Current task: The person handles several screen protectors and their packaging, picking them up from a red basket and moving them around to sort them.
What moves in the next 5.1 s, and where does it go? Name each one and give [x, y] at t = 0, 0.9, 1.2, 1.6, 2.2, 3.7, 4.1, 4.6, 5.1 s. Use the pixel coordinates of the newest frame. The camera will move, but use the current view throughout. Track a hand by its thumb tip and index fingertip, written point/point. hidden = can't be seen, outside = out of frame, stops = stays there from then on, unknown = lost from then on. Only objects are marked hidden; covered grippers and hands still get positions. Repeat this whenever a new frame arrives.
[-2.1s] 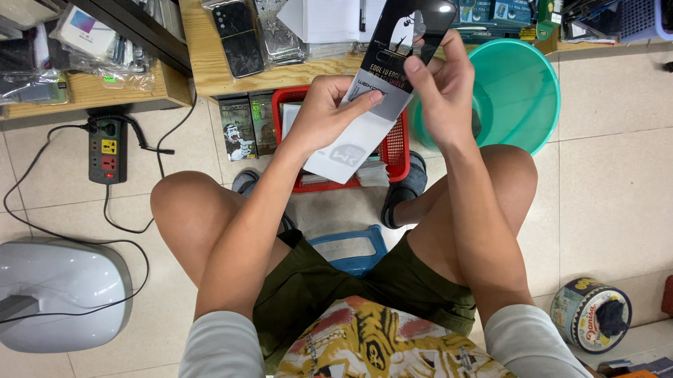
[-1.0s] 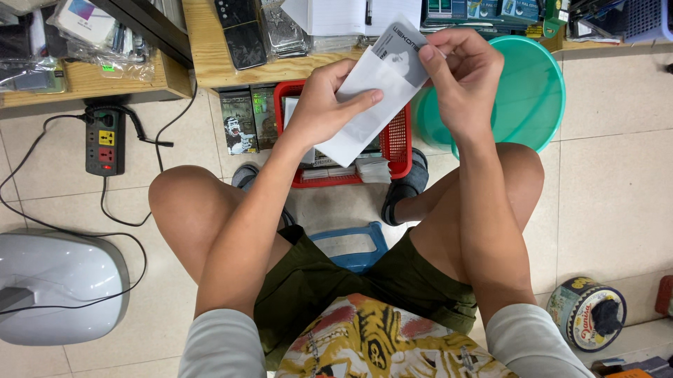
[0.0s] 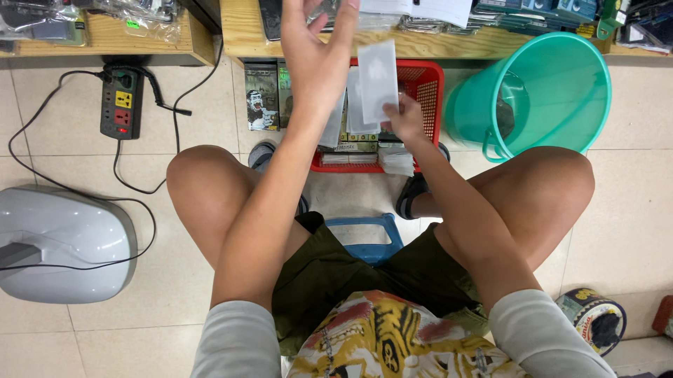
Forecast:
white protector sleeve: [377, 82] [374, 116] stops
black glass screen protector: hidden hidden hidden hidden hidden [445, 57] [475, 37] [535, 35] [554, 37]
white protector sleeve: [333, 126] [323, 111] [325, 111] [320, 104] [382, 49] [449, 79] [458, 69] [469, 90] [439, 60]
left hand: [351, 3]/outside [429, 93]/[432, 83] [428, 95]/[431, 86] [418, 82]/[423, 70] [413, 17]/[331, 1] [414, 102]/[448, 37] [429, 103]/[438, 23] [453, 125]/[454, 44] [412, 44]/[403, 8]
right hand: [385, 104]/[386, 99] [322, 125]/[341, 134] [326, 128]/[345, 128] [334, 108]/[347, 105] [382, 98]/[400, 95] [454, 67]/[448, 68] [525, 35]/[504, 27] [571, 64]/outside [623, 30]/outside

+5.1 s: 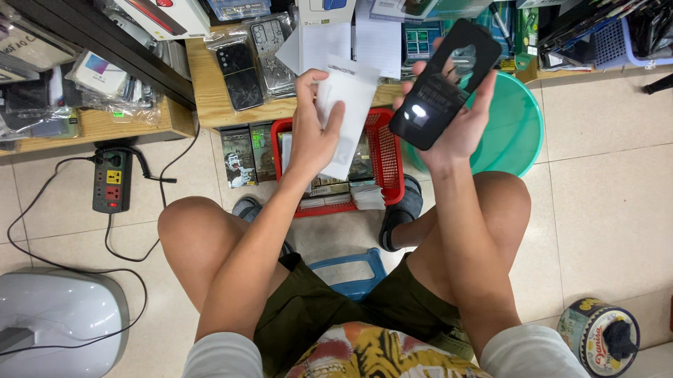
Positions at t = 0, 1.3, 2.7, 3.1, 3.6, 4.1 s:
black glass screen protector: [445, 84] [338, 129] [365, 105] [374, 84] [351, 88] [348, 85]
white protector sleeve: [343, 118] [337, 78] [331, 83] [340, 87] [334, 98] [333, 97]
left hand: [338, 103]/[324, 78] [351, 90]/[336, 78] [332, 81]/[315, 47] [329, 85]/[335, 73] [338, 89]/[338, 69] [331, 81]/[328, 59]
right hand: [491, 74]/[437, 43] [360, 109]/[321, 133] [393, 96]/[346, 104] [388, 99]/[368, 86] [358, 106]/[377, 73] [374, 102]/[379, 76]

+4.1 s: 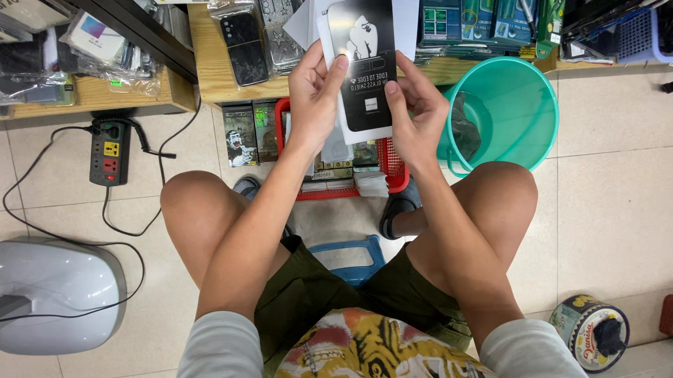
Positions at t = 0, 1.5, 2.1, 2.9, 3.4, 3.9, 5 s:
black glass screen protector: [364, 63] [424, 61] [462, 50] [427, 52] [408, 78] hidden hidden
white protector sleeve: [347, 76] [349, 92] [373, 117] [375, 136] [367, 143] [359, 132] [327, 82]
left hand: [346, 58]/[343, 33] [336, 53]/[345, 50] [387, 96]/[378, 109] [396, 107]/[395, 112] [394, 109]/[381, 125] [379, 93]/[381, 102] [299, 44]/[278, 30]
right hand: [390, 84]/[398, 55] [435, 79]/[423, 54] [473, 55]/[476, 30] [419, 71]/[432, 59] [443, 59]/[443, 27] [381, 100]/[381, 86] [356, 99]/[356, 97]

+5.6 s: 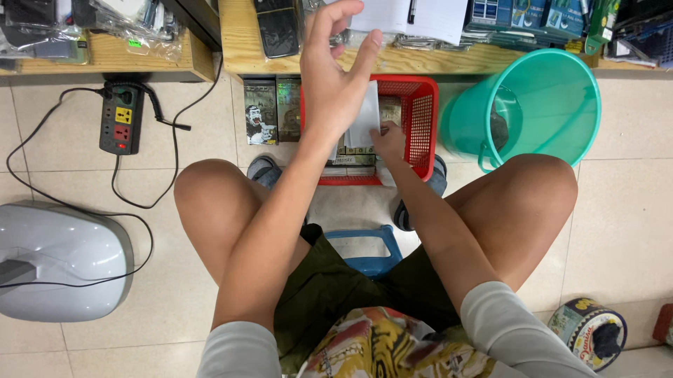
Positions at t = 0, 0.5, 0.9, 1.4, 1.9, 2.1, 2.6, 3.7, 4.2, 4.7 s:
white protector sleeve: [363, 113] [367, 130] stops
black glass screen protector: hidden hidden hidden hidden hidden hidden [446, 20] [559, 62] [531, 63] [449, 74]
white protector sleeve: hidden hidden hidden [356, 37] [427, 80] [428, 72] [471, 48] [477, 96] [455, 56] [461, 56]
left hand: [376, 34]/[362, 12] [373, 40]/[361, 19] [368, 42]/[360, 26] [385, 25]/outside [439, 68]/[399, 37] [432, 52]/[389, 28] [450, 85]/[414, 17] [446, 141]/[448, 68] [405, 45]/[415, 42] [424, 41]/[430, 26]
right hand: [372, 129]/[376, 127] [344, 139]/[345, 147] [332, 122]/[335, 124] [365, 97]/[377, 102] [402, 112]/[408, 113] [399, 144]/[407, 106] [457, 87]/[453, 82] [588, 84]/[560, 12] [590, 60]/[516, 19] [490, 67]/[424, 55]

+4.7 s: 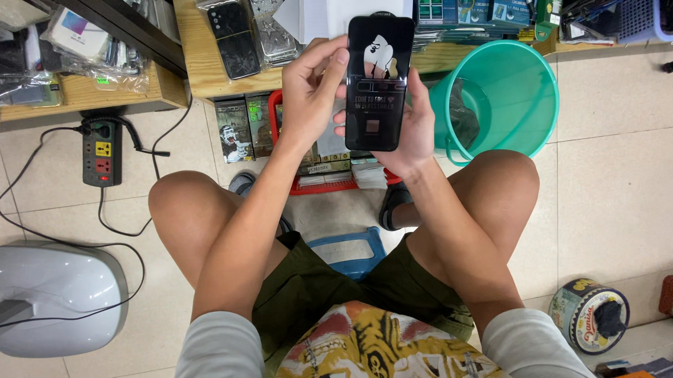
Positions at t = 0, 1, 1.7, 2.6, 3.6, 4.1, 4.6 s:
black glass screen protector: [376, 82] [345, 61] [351, 62] [362, 53] [349, 60] [350, 64] [352, 65]
white protector sleeve: [339, 73] [314, 72] [312, 66] [337, 60] [329, 70] [327, 75] [327, 76]
left hand: [345, 55]/[352, 40] [301, 33]/[302, 15] [313, 36]/[316, 17] [328, 48]/[292, 7] [330, 46]/[332, 23] stops
right hand: [412, 72]/[352, 67] [342, 121]/[334, 92] [390, 80]/[332, 80] [363, 87]/[384, 48] [376, 87]/[383, 58] [374, 91]/[385, 63] [375, 92]/[385, 69]

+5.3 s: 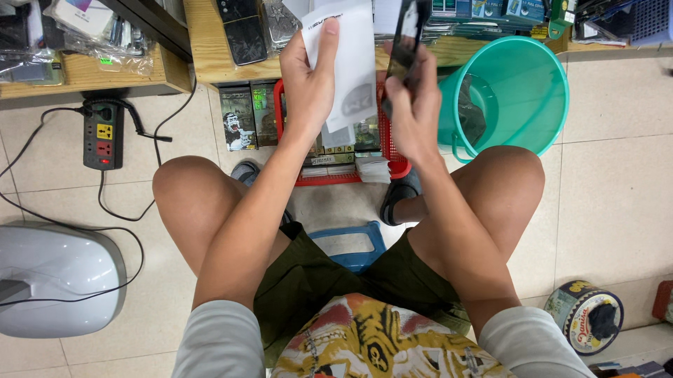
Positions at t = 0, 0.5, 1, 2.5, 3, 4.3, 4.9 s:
black glass screen protector: [406, 50] [491, 25] [457, 30] [419, 66] [388, 74] hidden hidden
white protector sleeve: [345, 65] [366, 103] [371, 104] [367, 126] [360, 122] [361, 91] [335, 115]
left hand: [331, 28]/[340, 27] [377, 63]/[384, 58] [388, 74]/[394, 72] [397, 100]/[402, 98] [390, 88]/[388, 94] [360, 48]/[356, 32] [310, 35]/[294, 13]
right hand: [393, 81]/[399, 47] [485, 40]/[498, 14] [455, 49]/[457, 38] [467, 48]/[455, 36] [423, 65]/[409, 62] [378, 84]/[406, 31] [345, 124]/[348, 119]

